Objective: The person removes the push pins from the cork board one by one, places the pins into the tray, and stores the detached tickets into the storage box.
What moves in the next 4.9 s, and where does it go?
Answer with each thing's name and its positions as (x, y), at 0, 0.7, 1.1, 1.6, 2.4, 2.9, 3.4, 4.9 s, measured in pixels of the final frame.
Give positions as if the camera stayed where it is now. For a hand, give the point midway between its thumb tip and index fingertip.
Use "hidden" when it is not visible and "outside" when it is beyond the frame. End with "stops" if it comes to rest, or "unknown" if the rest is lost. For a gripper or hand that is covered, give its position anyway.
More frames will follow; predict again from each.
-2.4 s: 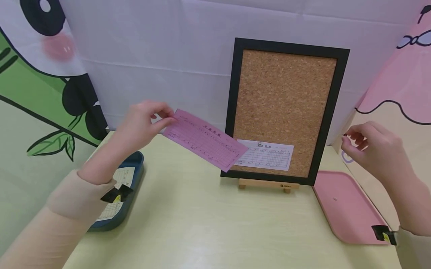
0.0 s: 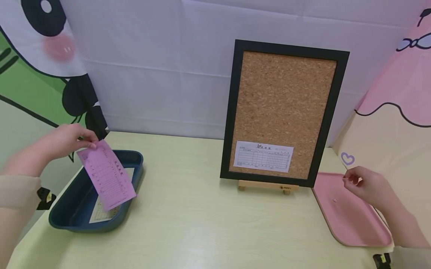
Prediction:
pink paper ticket: (107, 175) (105, 186) (110, 193) (111, 195) stops
small dark push pin: (344, 176) (337, 187) (333, 191) (328, 195) stops
left hand: (92, 147) (96, 160) (102, 168) (108, 170) (118, 165) (123, 156) (133, 151) (182, 144)
right hand: (338, 181) (331, 188) (326, 193) (322, 195) (323, 195) (328, 188) (332, 179) (312, 155)

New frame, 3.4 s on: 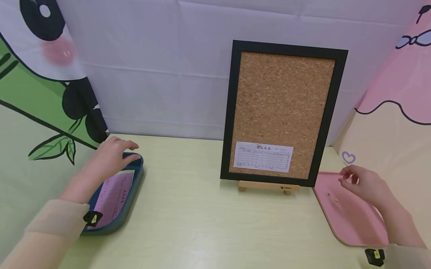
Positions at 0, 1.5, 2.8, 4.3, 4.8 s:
left hand: (133, 153) (181, 145) (223, 151) (235, 148) (235, 148)
right hand: (333, 178) (311, 155) (264, 152) (253, 148) (253, 147)

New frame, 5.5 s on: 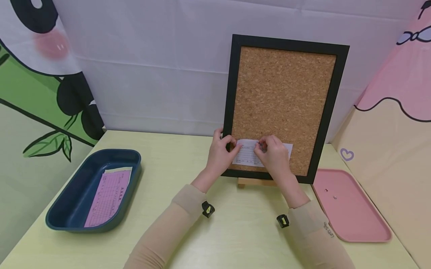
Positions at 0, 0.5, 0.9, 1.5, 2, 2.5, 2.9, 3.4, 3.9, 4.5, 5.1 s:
white paper ticket: (256, 154) (255, 153) (255, 153) (256, 154) (255, 154) (255, 153) (255, 153) (256, 154) (250, 153) (248, 153) (238, 153)
small dark push pin: (259, 143) (258, 142) (259, 143) (259, 142) (260, 143) (259, 143) (260, 143) (266, 143) (278, 143) (302, 144) (322, 141)
left hand: (232, 146) (232, 146) (232, 146) (233, 146) (233, 145) (233, 145) (233, 145) (231, 147) (225, 146) (221, 145) (210, 142)
right hand: (253, 144) (253, 144) (253, 144) (253, 145) (254, 145) (253, 144) (253, 145) (259, 145) (273, 144) (296, 144) (318, 143)

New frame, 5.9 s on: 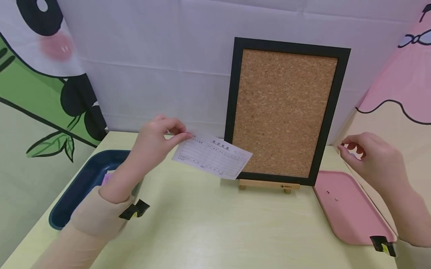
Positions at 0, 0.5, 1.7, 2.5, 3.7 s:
white paper ticket: (213, 155) (188, 155) (132, 162) (107, 183) (109, 193)
small dark push pin: (341, 144) (351, 149) (355, 167) (353, 177) (338, 187)
left hand: (182, 137) (159, 132) (109, 136) (96, 151) (107, 167)
right hand: (336, 146) (345, 153) (349, 170) (346, 179) (331, 188)

